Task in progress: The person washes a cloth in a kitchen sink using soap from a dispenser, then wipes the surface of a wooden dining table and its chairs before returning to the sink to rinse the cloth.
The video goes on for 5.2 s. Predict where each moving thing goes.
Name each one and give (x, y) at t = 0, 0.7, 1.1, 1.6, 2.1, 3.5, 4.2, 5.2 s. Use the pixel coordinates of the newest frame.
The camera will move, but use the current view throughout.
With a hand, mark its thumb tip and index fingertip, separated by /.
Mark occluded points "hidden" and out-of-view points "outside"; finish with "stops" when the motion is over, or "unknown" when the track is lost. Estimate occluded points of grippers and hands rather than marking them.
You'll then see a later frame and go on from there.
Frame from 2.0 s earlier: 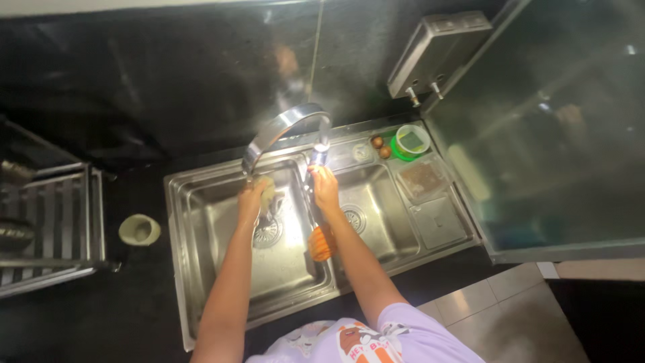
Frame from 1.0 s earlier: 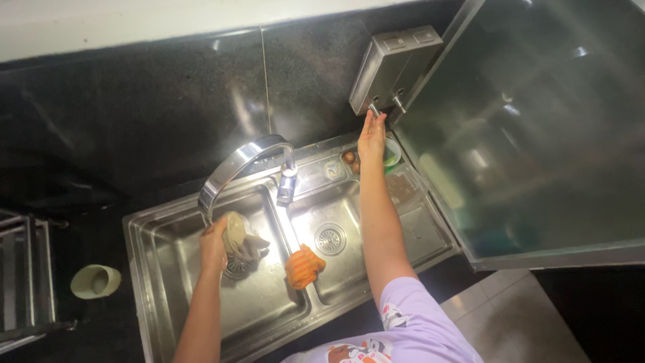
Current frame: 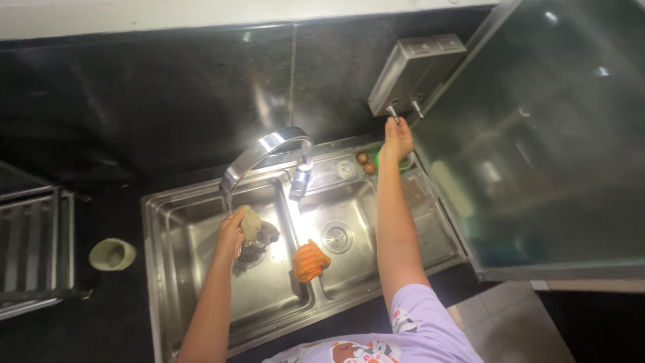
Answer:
beige cleaning cloth: (254, 228) (233, 233) (225, 253) (233, 257) (254, 252) (240, 239) (227, 248) (229, 256)
left hand: (240, 212)/(247, 209) (211, 217)/(222, 212) (226, 231)/(234, 227) (242, 235)/(254, 239) (243, 244)/(248, 239) (238, 232)/(239, 225) (224, 236)/(226, 231) (225, 246)/(226, 239)
right hand: (392, 118)/(401, 114) (243, 235)/(239, 225) (225, 245)/(230, 232) (245, 226)/(249, 228) (269, 227)/(262, 233) (280, 215)/(274, 208) (407, 121)/(400, 112) (392, 123)/(397, 120)

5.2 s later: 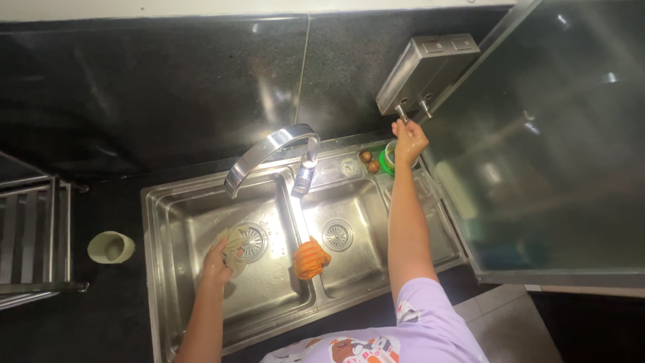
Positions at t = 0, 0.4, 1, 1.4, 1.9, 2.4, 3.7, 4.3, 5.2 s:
beige cleaning cloth: (230, 249) (236, 244) (256, 251) (234, 247) (241, 251) (243, 251) (252, 257) (254, 248) (239, 247)
green and yellow sponge: (400, 157) (400, 157) (400, 157) (400, 157) (396, 155) (390, 155) (385, 162) stops
left hand: (226, 239)/(228, 232) (232, 232)/(236, 225) (252, 234)/(252, 223) (231, 233)/(228, 226) (239, 237)/(237, 231) (243, 238)/(244, 234) (242, 230)/(251, 232) (242, 231)/(255, 236) (228, 224)/(239, 221)
right hand: (400, 121)/(405, 118) (356, 163)/(356, 166) (247, 223)/(245, 223) (302, 208)/(301, 203) (386, 160)/(390, 158) (385, 164)/(382, 158) (241, 233)/(246, 245) (240, 231)/(245, 229) (227, 247)/(224, 243)

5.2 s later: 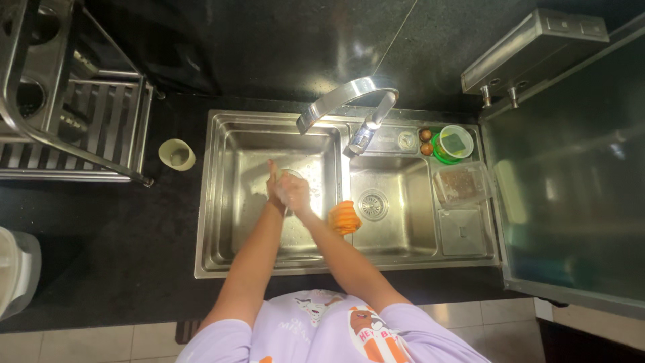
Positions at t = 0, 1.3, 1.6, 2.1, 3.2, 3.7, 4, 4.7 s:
beige cleaning cloth: (287, 187) (291, 196) (287, 187) (294, 200) (292, 184) (282, 187) (293, 194) (293, 195)
left hand: (281, 163)/(291, 164) (284, 196)/(282, 187) (264, 178)/(273, 183) (287, 178)/(294, 185) (291, 196)/(284, 183) (265, 169)/(287, 171) (288, 172)/(298, 179) (290, 173)/(300, 177)
right hand: (279, 183)/(276, 179) (307, 161)/(305, 164) (312, 200)/(320, 189) (292, 175)/(295, 184) (291, 172)/(292, 181) (273, 194)/(275, 179) (289, 170)/(293, 180) (289, 183)/(294, 181)

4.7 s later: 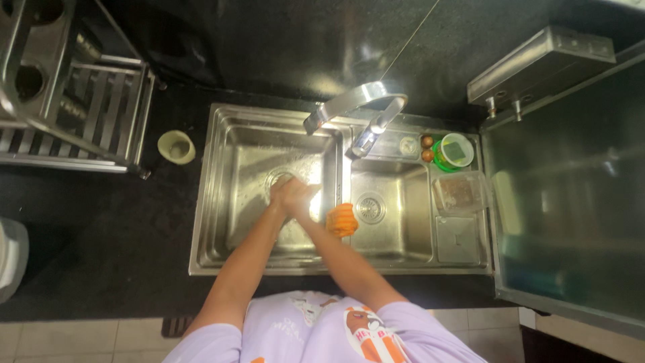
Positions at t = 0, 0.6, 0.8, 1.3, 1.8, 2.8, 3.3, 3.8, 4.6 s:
beige cleaning cloth: (293, 197) (307, 196) (299, 196) (290, 194) (292, 200) (290, 202) (296, 190) (296, 184) (292, 187)
left hand: (291, 174)/(301, 179) (291, 204)/(290, 194) (290, 186)/(295, 188) (296, 179)/(303, 183) (297, 180)/(307, 185) (281, 190)/(280, 184) (290, 197)/(292, 184) (298, 197)/(292, 190) (283, 177)/(280, 164)
right hand: (290, 184)/(295, 183) (318, 176)/(317, 173) (300, 185)/(300, 183) (286, 193)/(287, 198) (286, 187)/(287, 189) (317, 181)/(316, 175) (305, 189)/(300, 184) (317, 181)/(310, 181) (301, 189)/(301, 187)

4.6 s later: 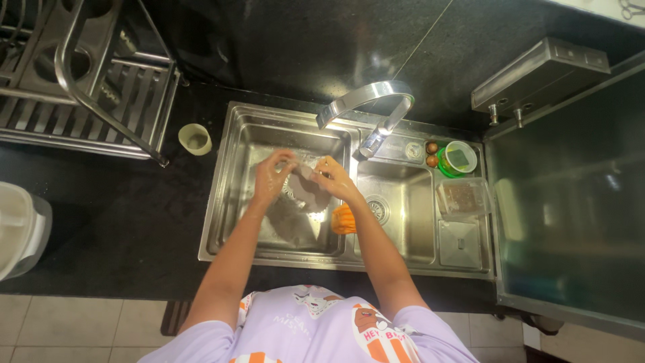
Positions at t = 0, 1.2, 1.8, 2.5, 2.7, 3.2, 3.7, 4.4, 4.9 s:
beige cleaning cloth: (302, 176) (281, 191) (237, 215) outside outside outside outside outside outside
left hand: (295, 166)/(293, 154) (278, 195)/(287, 190) (238, 213)/(245, 209) outside outside outside outside outside outside
right hand: (312, 179)/(311, 178) (300, 197)/(305, 186) (276, 216)/(276, 200) outside outside outside outside outside outside

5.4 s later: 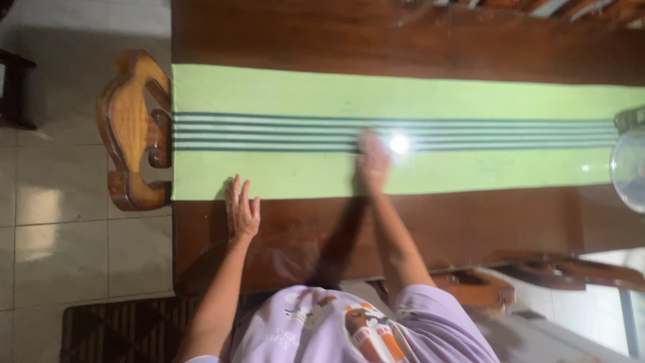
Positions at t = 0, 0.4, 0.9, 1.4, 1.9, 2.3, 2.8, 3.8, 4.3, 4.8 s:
beige cleaning cloth: (371, 149) (268, 133) (208, 128) (202, 92) (209, 81) (199, 10) outside (338, 89) (378, 179) (312, 241)
left hand: (257, 197)/(247, 181) (251, 191)/(233, 174) (236, 181)/(213, 165) (217, 139)/(197, 125) (209, 110)/(192, 98) (209, 105)/(198, 98) (208, 105)/(201, 99) (209, 111)/(204, 106) (251, 152)/(243, 145) (322, 242)/(318, 223)
right hand: (363, 158)/(366, 138) (262, 152)/(265, 126) (212, 151)/(200, 126) (203, 116)/(193, 88) (209, 102)/(201, 79) (185, 28)/(185, 2) (274, 6)/outside (328, 107)/(336, 85) (363, 181)/(379, 167) (317, 258)/(319, 237)

